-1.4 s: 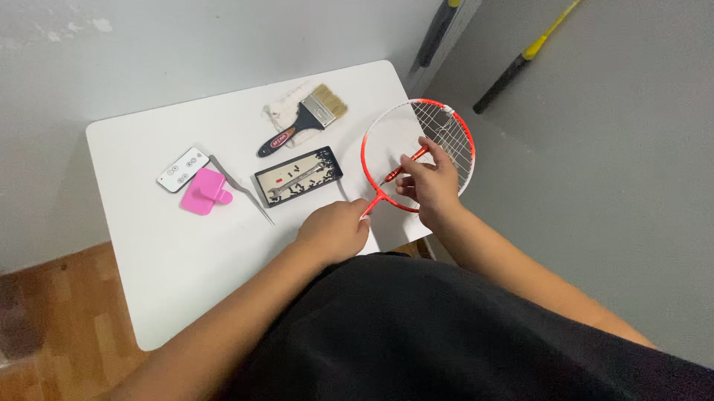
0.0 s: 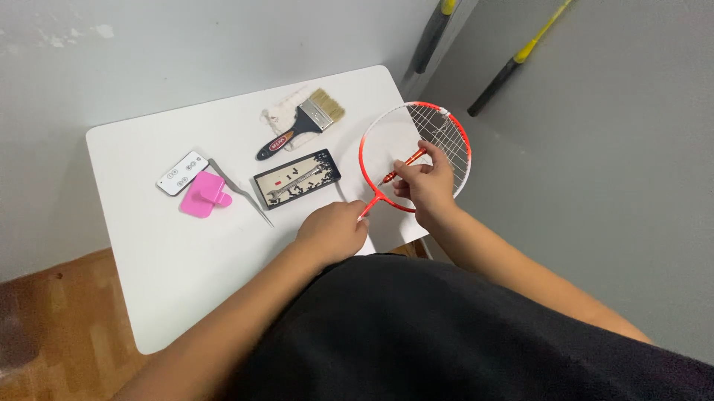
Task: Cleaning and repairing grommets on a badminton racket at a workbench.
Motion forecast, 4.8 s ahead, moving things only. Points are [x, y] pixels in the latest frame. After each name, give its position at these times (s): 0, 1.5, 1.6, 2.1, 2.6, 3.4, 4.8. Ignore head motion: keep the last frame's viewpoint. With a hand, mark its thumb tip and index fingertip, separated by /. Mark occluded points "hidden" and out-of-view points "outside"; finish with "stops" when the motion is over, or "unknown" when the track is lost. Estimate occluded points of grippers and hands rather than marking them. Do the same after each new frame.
red-handled awl: [403, 166] [415, 165] [429, 156] [454, 136] [433, 129] stops
right hand: [397, 164]/[419, 145] [423, 159]/[423, 157] [444, 151]/[450, 160] [448, 138]/[446, 140] [431, 136]/[425, 139] [433, 134]/[423, 138] [438, 124]/[428, 135]

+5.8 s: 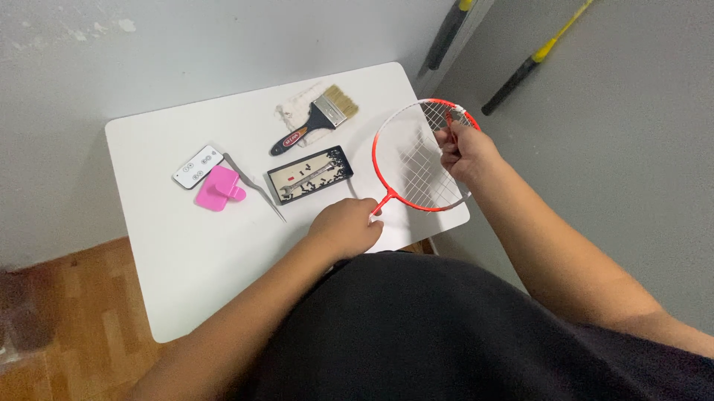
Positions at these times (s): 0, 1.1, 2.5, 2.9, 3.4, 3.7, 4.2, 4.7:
red-handled awl: [450, 124] [405, 140] [407, 141] [407, 142] [406, 143] [409, 142] [408, 140] [403, 139]
right hand: [456, 123]/[445, 129] [409, 142]/[409, 149] [414, 137]/[414, 145] [416, 137]/[417, 148] [416, 138]/[417, 150] [419, 137]/[418, 148] [415, 135]/[415, 147] [405, 139]/[409, 142]

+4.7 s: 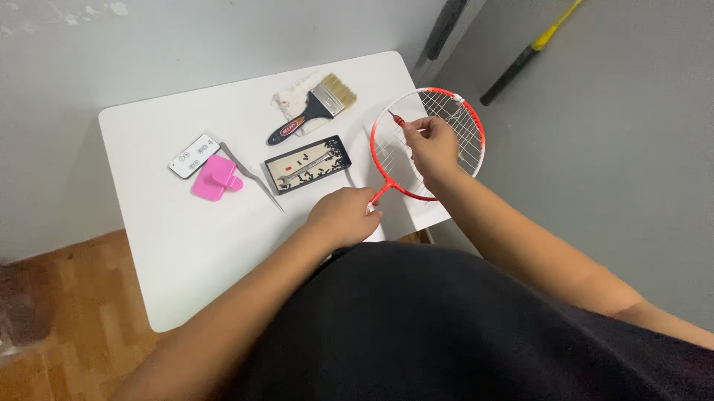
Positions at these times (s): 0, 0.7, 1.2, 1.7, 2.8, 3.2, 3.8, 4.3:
red-handled awl: [404, 125] [404, 125] [405, 123] [407, 125] [407, 125] [435, 115] [382, 132] [375, 138]
right hand: [406, 125]/[410, 129] [405, 126]/[411, 132] [409, 124]/[414, 131] [411, 127]/[416, 134] [408, 131]/[413, 130] [441, 121]/[435, 119] [388, 142]/[392, 139] [383, 148]/[387, 145]

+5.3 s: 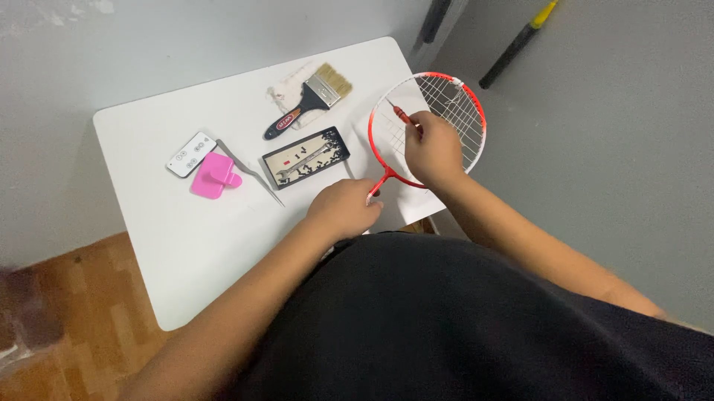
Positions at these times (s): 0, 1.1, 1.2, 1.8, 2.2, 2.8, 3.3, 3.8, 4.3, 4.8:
red-handled awl: [405, 118] [403, 118] [404, 119] [404, 117] [403, 118] [401, 117] [411, 110] [421, 107] [433, 106] [435, 116]
left hand: [380, 206]/[369, 200] [382, 206]/[372, 200] [382, 206]/[372, 199] [381, 207]/[370, 201] [381, 205]/[370, 199] [381, 207]/[372, 198] [380, 94]/[381, 97] [385, 91]/[377, 96] [382, 97]/[374, 88] [385, 93]/[373, 86]
right hand: [408, 128]/[411, 124] [408, 124]/[406, 123] [408, 124]/[406, 126] [409, 122]/[407, 122] [406, 121]/[407, 119] [397, 122]/[408, 118] [410, 119]/[415, 120] [420, 113]/[421, 117] [418, 116]/[424, 114] [430, 129]/[437, 127]

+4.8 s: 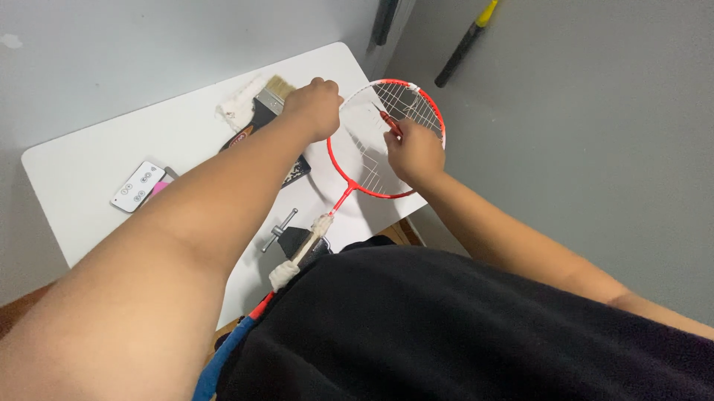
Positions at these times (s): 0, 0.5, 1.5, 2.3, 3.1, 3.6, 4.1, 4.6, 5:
red-handled awl: [392, 124] [410, 124] [443, 115] [441, 110] [430, 102] [438, 90] stops
left hand: [339, 104]/[327, 98] [333, 99]/[338, 100] [347, 95]/[352, 95] [356, 78]/[357, 74] [364, 66]/[359, 72] [368, 82]/[375, 66] [369, 83]/[372, 70] [403, 80]/[406, 75] [399, 73]/[390, 73]
right hand: [388, 137]/[396, 134] [404, 138]/[409, 139] [433, 120]/[438, 125] [422, 126]/[428, 124] [426, 110]/[425, 102] [435, 104]/[434, 107] [432, 104]/[442, 110] [435, 107]/[434, 111] [434, 107]/[430, 108]

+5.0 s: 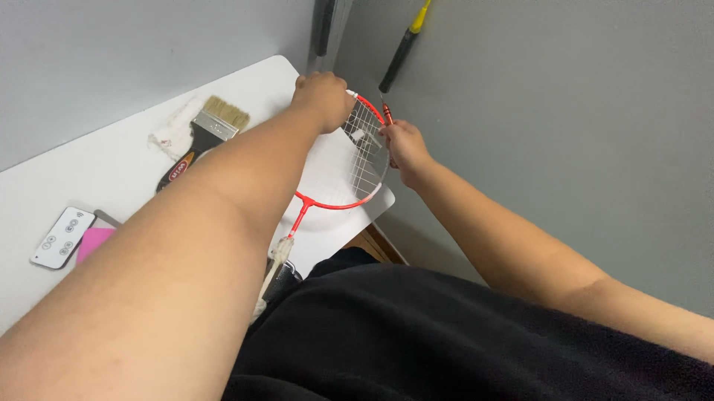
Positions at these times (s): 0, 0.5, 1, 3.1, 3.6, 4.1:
red-handled awl: [388, 117] [392, 121] [388, 120] [393, 104] [370, 98] [384, 83]
left hand: [344, 100]/[336, 100] [337, 85]/[329, 89] [333, 69]/[326, 88] unknown
right hand: [384, 130]/[381, 132] [385, 129]/[379, 127] [384, 129]/[377, 127] [388, 108]/[395, 97] [366, 106]/[371, 101] [365, 109]/[387, 95]

